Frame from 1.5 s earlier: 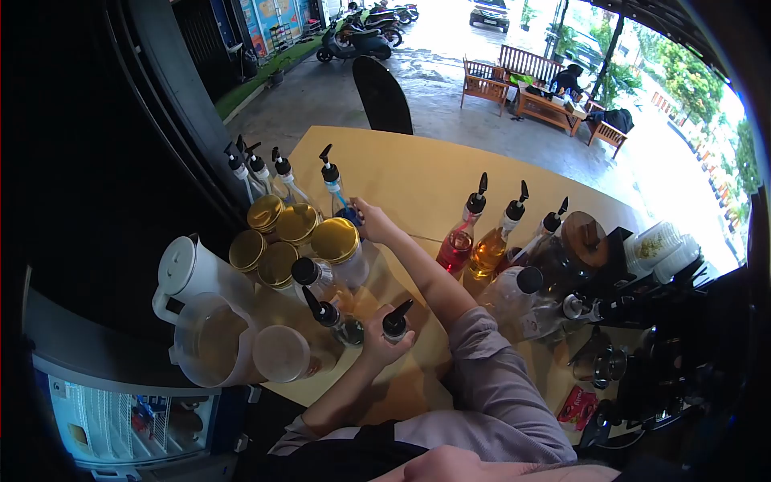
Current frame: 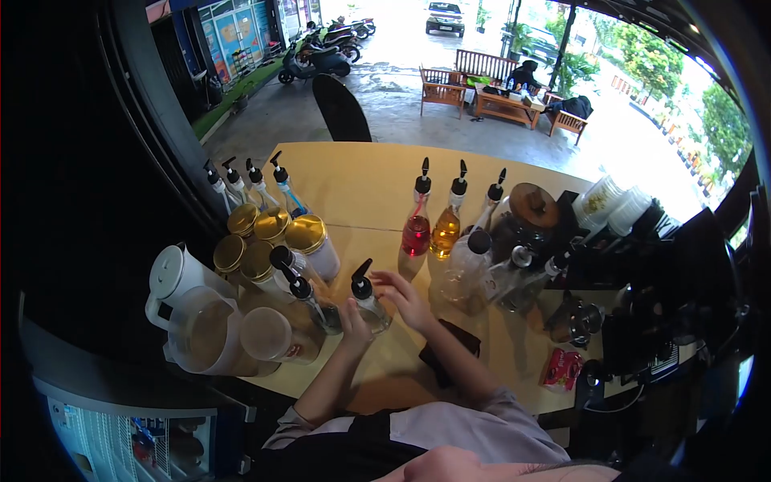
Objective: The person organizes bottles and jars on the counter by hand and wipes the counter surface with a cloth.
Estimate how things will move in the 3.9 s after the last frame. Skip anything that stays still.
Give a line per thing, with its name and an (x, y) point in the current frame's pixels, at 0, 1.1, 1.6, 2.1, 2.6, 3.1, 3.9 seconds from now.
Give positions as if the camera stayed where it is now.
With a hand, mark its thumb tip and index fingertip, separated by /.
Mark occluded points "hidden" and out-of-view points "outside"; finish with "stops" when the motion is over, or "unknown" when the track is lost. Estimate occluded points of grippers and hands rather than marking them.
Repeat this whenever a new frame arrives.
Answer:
pump bottle with clear syrup: (371, 310) (370, 255) (356, 226) (336, 213) (323, 207) stops
left hand: (347, 294)/(370, 291) (360, 271)/(356, 255) (360, 260)/(348, 245) (358, 259)/(343, 244) (356, 257)/(341, 243) (359, 256)/(341, 242) (405, 289)/(411, 273)
right hand: (380, 293)/(373, 271) (369, 279)/(384, 243) (354, 251)/(371, 216) (339, 239)/(349, 204) (332, 240)/(334, 202) (331, 241)/(329, 203) (415, 307)/(411, 292)

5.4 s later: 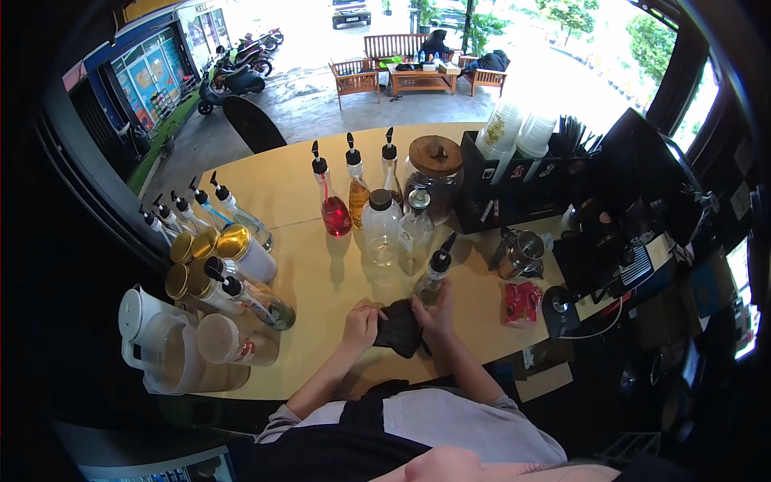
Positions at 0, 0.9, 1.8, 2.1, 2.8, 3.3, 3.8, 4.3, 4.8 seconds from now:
pump bottle with clear syrup: (431, 281) (316, 274) (278, 224) (272, 218) stops
pump bottle with green syrup: (264, 305) (264, 305) (264, 305) (264, 305) (264, 305) (264, 305) (264, 306) (280, 294) (295, 251)
dark cleaning cloth: (398, 328) (368, 344) stops
left hand: (375, 307)/(382, 314) (305, 290)/(310, 275) (287, 256)/(281, 244) (285, 247)/(274, 237) (286, 249)/(275, 239) (294, 282)/(298, 262) (286, 343)/(285, 327) (288, 320)/(277, 306) (296, 276)/(291, 264)
right hand: (414, 296)/(434, 271) (312, 291)/(320, 255) (279, 242)/(283, 210) (271, 235)/(276, 203) (267, 232)/(273, 199) (276, 252)/(296, 212) (267, 319)/(260, 285) (282, 306)/(283, 273) (297, 266)/(306, 235)

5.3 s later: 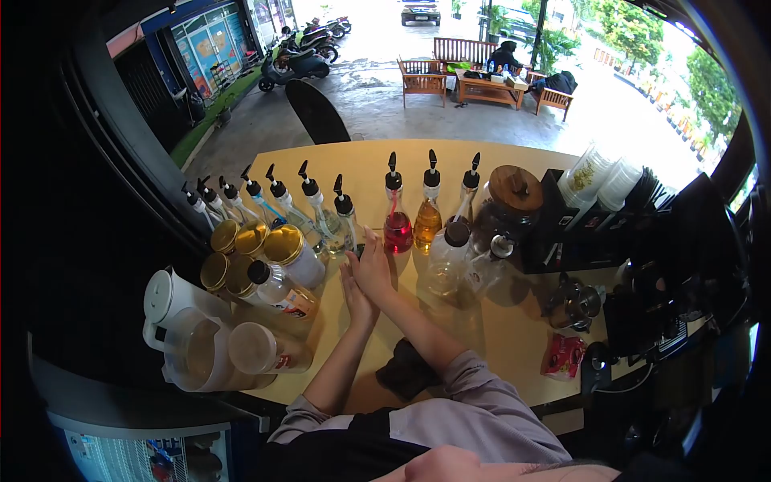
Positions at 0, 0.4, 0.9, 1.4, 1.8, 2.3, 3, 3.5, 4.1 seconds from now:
pump bottle with green syrup: (354, 234) (357, 225) (357, 221) (357, 217) (356, 214) (359, 223) stops
dark cleaning cloth: (406, 371) (406, 371) (406, 371) (406, 371) (406, 371) (406, 371) (415, 369) (387, 320) (381, 354)
left hand: (350, 271)/(345, 257) (342, 256)/(329, 247) unknown
right hand: (347, 251)/(368, 225) (349, 241)/(371, 216) (350, 234)/(372, 210) (351, 229)/(372, 206) (352, 230)/(378, 203) (358, 252)/(380, 217) (384, 375)/(385, 346) (360, 318)/(361, 294) (285, 368)/(293, 321)

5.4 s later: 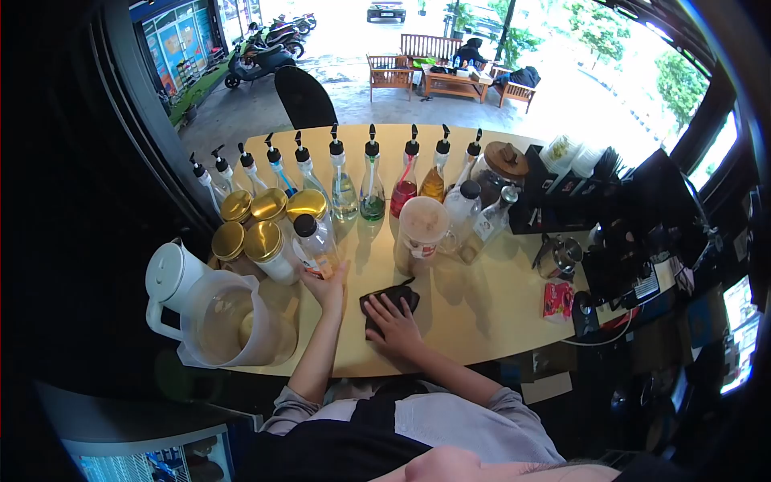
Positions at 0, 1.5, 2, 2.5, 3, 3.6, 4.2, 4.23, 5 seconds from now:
dark cleaning cloth: (389, 308) (326, 266) (356, 244) (335, 287) (340, 297) (347, 295) (356, 246) (358, 244) (410, 299)
black-capped bottle of amber syrup: (316, 248) (316, 329) (315, 327) (316, 330) (316, 336) (315, 335) (315, 334) (315, 334) (327, 303)
left hand: (341, 260)/(305, 255) (344, 345)/(312, 321) (341, 341)/(309, 319) (342, 346)/(311, 319) (342, 352)/(310, 326) (342, 353)/(312, 326) (342, 351)/(313, 323) (342, 351)/(313, 323) (350, 325)/(326, 299)
right hand: (370, 328)/(371, 298) (314, 292)/(307, 271) (336, 256)/(341, 232) (337, 316)/(322, 294) (343, 327)/(329, 306) (343, 324)/(332, 301) (347, 260)/(343, 245) (346, 258)/(343, 243) (406, 318)/(401, 300)

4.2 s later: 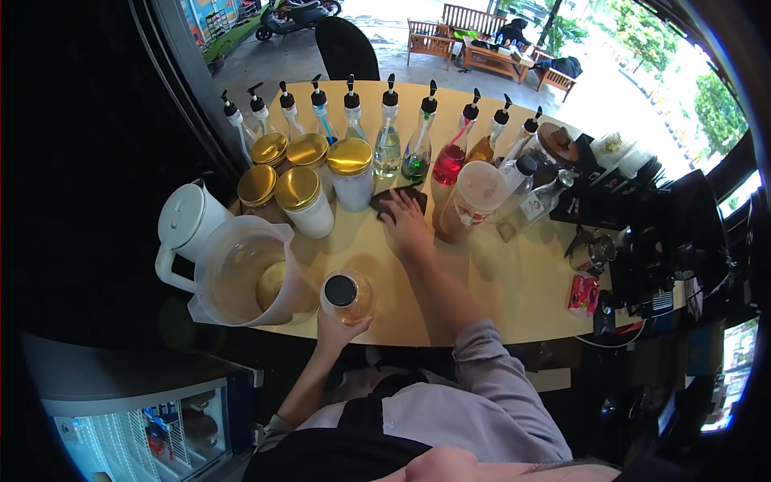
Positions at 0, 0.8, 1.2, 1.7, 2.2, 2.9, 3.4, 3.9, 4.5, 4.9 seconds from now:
dark cleaning cloth: (399, 204) (446, 269) (424, 290) (425, 288) (419, 282) (417, 271) (398, 256) (370, 201) (380, 201) (381, 218)
black-capped bottle of amber syrup: (346, 295) (364, 263) (409, 199) (437, 184) stops
gold-lidded jar of white powder: (352, 171) (352, 171) (352, 171) (352, 171) (350, 170) (360, 239) (339, 269) (342, 260) stops
left hand: (369, 316)/(341, 283) (381, 289)/(359, 258) (419, 231)/(395, 207) (434, 226)/(414, 202) (376, 182)/(330, 184) (380, 254)/(350, 235) (365, 285)/(337, 264) (370, 278)/(338, 255) stops
right hand: (383, 216)/(381, 200) (439, 288)/(437, 268) (419, 321)/(409, 304) (422, 317)/(409, 303) (419, 311)/(406, 299) (414, 297)/(401, 270) (383, 280)/(374, 252) (345, 208)/(347, 184) (357, 207)/(360, 185) (367, 238)/(359, 216)

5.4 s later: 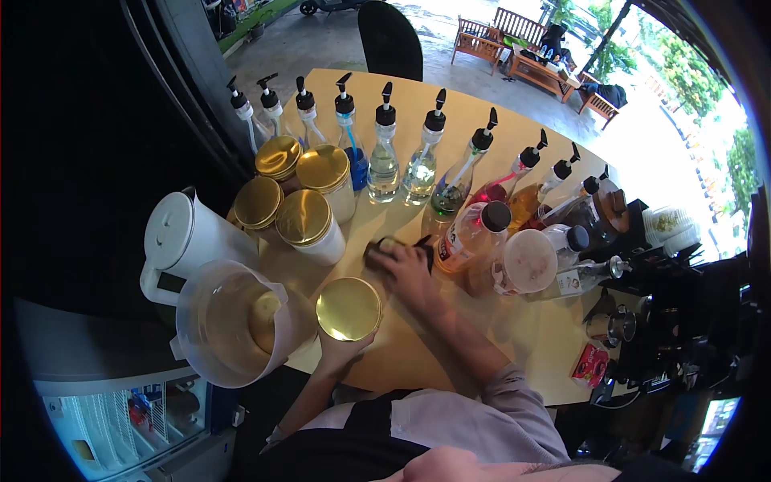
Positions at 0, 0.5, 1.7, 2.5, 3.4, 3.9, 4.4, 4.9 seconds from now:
dark cleaning cloth: (398, 255) (386, 245) (437, 307) (429, 331) (412, 303) (411, 292) (338, 247) (340, 249)
gold-lidded jar of white powder: (348, 311) (348, 310) (349, 304) (404, 208) stops
gold-lidded jar of white powder: (311, 228) (311, 228) (311, 228) (311, 228) (312, 227) (351, 314) (344, 350) (336, 352)
left hand: (375, 328)/(350, 298) (374, 328)/(352, 299) (374, 322)/(347, 290) (419, 242)/(384, 212) (344, 241)/(296, 238) (380, 331)/(352, 306) (376, 363)/(354, 335) (361, 373)/(344, 342)
right hand: (384, 272)/(375, 249) (370, 259)/(361, 239) (428, 331)/(413, 313) (423, 354)/(405, 340) (395, 323)/(389, 301) (390, 305)/(390, 279) (317, 265)/(311, 242) (324, 263)/(313, 242)

